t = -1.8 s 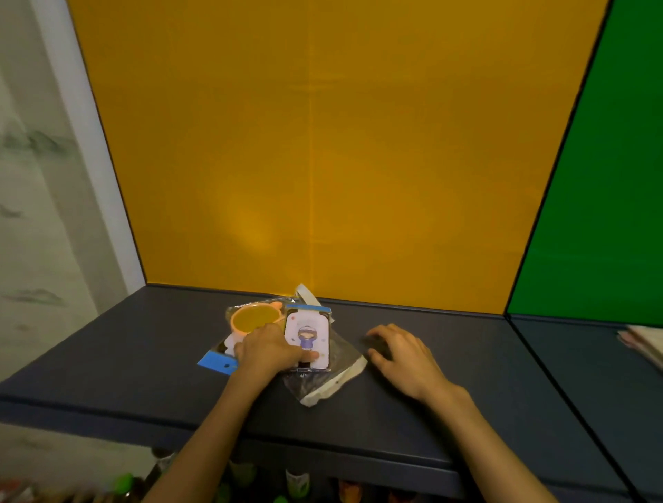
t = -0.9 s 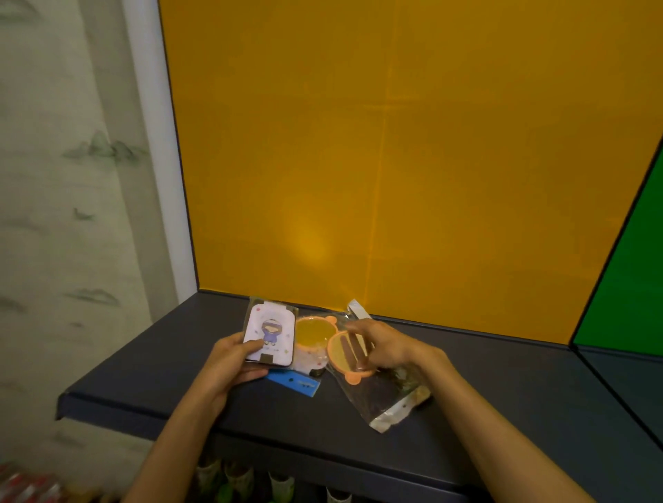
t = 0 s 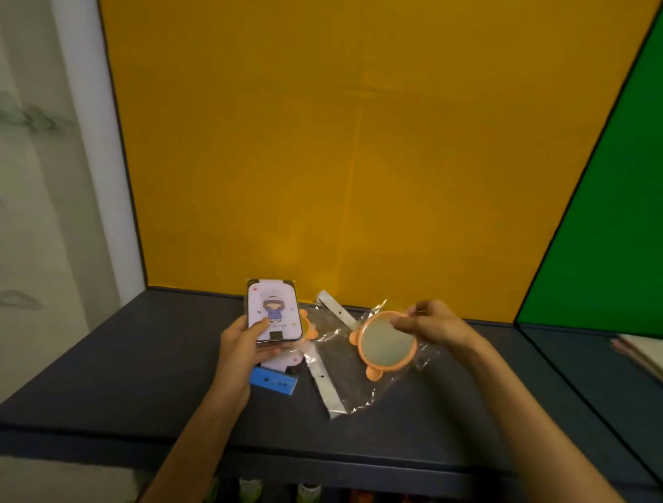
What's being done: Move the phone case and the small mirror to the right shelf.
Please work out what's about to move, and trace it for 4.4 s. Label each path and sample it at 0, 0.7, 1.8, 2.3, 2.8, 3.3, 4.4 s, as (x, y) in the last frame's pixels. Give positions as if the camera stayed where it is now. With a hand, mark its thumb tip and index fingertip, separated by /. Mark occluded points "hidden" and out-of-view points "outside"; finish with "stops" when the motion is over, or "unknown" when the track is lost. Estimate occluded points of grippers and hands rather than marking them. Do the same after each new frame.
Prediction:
white cartoon phone case: (273, 310) (523, 369) outside outside outside outside outside
bagged orange bear mirror: (384, 343) (624, 378) outside outside outside outside outside
left hand: (269, 323)/(271, 315) (511, 377)/(507, 366) outside outside outside outside outside
right hand: (391, 321)/(404, 320) outside/(661, 404) outside outside outside outside outside

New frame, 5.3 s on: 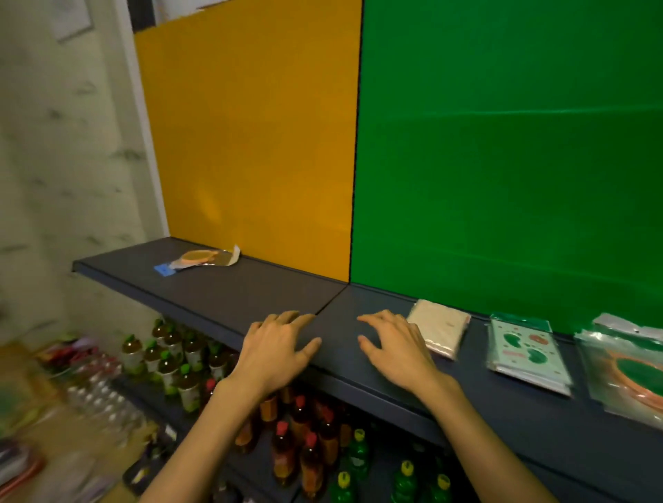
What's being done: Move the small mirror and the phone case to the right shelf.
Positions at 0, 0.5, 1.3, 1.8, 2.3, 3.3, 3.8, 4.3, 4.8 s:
bagged orange bear mirror: (200, 256) (200, 256) (200, 256) (199, 257) (207, 261) (158, 241) (161, 246) (167, 250) (194, 262)
cartoon phone case with blue tag: (176, 265) (176, 265) (176, 265) (176, 265) (176, 265) (182, 256) (190, 256) (190, 258) (209, 267)
left hand: (321, 335)/(314, 309) (193, 319)/(192, 299) (160, 265)/(165, 257) (183, 253)/(189, 248) (192, 257)/(198, 252) (145, 234)/(147, 234) (148, 240)/(151, 239) (155, 245)/(160, 243) (182, 256)/(184, 255)
right hand: (358, 333)/(357, 312) (225, 311)/(231, 294) (188, 262)/(198, 252) (201, 260)/(215, 252) (204, 262)/(219, 257) (192, 265)/(202, 258) (193, 267)/(217, 259) (198, 262)/(214, 263) (228, 276)/(229, 281)

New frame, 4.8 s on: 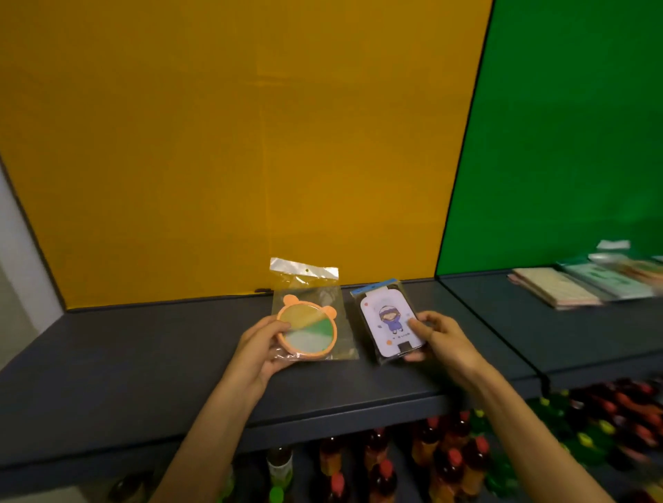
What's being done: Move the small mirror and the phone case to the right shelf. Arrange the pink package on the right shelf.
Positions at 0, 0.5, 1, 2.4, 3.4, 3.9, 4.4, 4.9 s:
bagged orange bear mirror: (307, 328) (494, 330) (615, 320) (653, 264) (636, 271) stops
cartoon phone case with blue tag: (392, 322) (597, 341) outside outside outside stops
left hand: (290, 327)/(294, 322) (493, 336)/(488, 331) (625, 322)/(618, 317) outside outside/(639, 257) (639, 269)/(604, 258) (564, 280)/(535, 267) (554, 287)/(530, 293)
right hand: (408, 321)/(409, 328) (627, 350)/(616, 353) outside outside outside (650, 260)/(636, 255) (586, 279)/(575, 272) (567, 286)/(565, 289)

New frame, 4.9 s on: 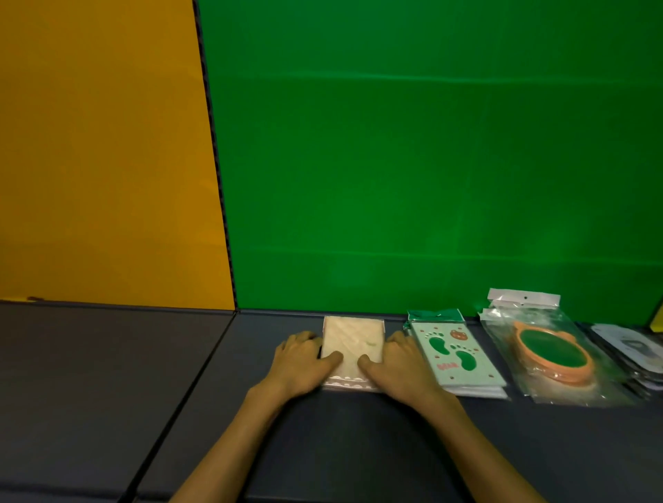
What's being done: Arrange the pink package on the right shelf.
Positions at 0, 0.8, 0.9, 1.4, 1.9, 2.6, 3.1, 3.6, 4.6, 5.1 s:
stack of pink quilted packages: (352, 352) (288, 308) (286, 307) (284, 301) (282, 303) (279, 302) (266, 326) (265, 337) (270, 339) (270, 339)
left hand: (339, 353)/(325, 354) (263, 327)/(263, 289) (263, 324)/(258, 286) (266, 306)/(261, 281) (266, 316)/(255, 284) (264, 319)/(261, 286) (247, 337)/(248, 331) (251, 340)/(240, 346) (302, 325)/(302, 289) (415, 343)/(398, 309)
right hand: (362, 355)/(382, 357) (306, 328)/(300, 295) (303, 325)/(298, 293) (296, 316)/(300, 292) (299, 327)/(306, 287) (297, 325)/(304, 288) (288, 331)/(289, 334) (290, 337)/(292, 351) (327, 327)/(343, 301) (448, 342)/(458, 317)

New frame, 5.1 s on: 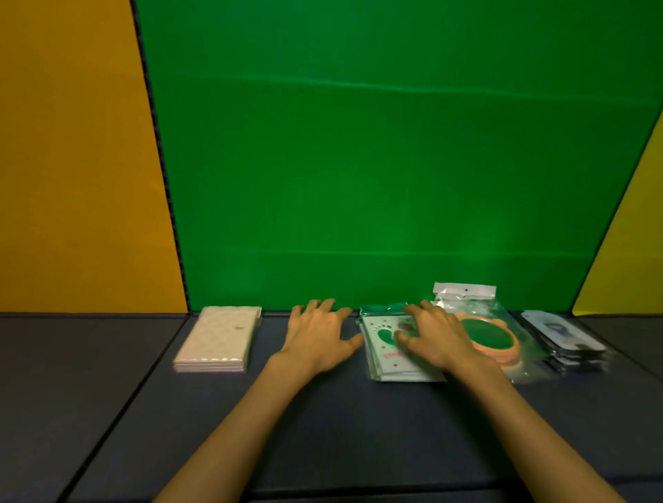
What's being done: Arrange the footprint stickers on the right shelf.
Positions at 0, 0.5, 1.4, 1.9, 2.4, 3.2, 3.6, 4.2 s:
stack of footprint sticker packs: (396, 345) (400, 345) (336, 324) (334, 315) (335, 314) (334, 313) (329, 320) (328, 333)
left hand: (362, 334)/(348, 304) (386, 345)/(351, 349) (324, 335)/(316, 303) (321, 331)/(315, 298) (321, 335)/(308, 293) (318, 334)/(313, 298) (314, 333)/(312, 331) (315, 337)/(307, 332)
right hand: (394, 332)/(404, 309) (405, 340)/(432, 349) (343, 336)/(357, 312) (338, 331)/(350, 304) (344, 335)/(353, 301) (347, 329)/(349, 305) (343, 335)/(345, 333) (342, 337)/(353, 344)

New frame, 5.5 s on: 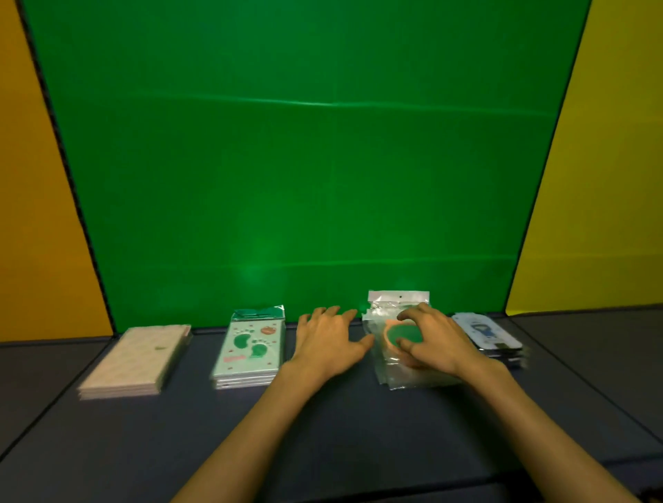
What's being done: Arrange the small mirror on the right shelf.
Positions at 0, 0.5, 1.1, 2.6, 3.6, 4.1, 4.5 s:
bagged orange bear mirror: (404, 337) (419, 340) (416, 341) (372, 336) stops
stack of bagged orange bear mirrors: (406, 349) (420, 349) (416, 347) (372, 327) stops
left hand: (372, 336)/(353, 309) (407, 343)/(375, 328) (413, 354)/(400, 353) (374, 337)/(345, 311) (362, 350)/(344, 322) (365, 348)/(348, 309) (364, 344)/(343, 313)
right hand: (396, 340)/(396, 315) (436, 350)/(439, 338) (425, 353)/(426, 347) (384, 344)/(388, 309) (381, 347)/(384, 313) (376, 347)/(378, 315) (374, 342)/(381, 313)

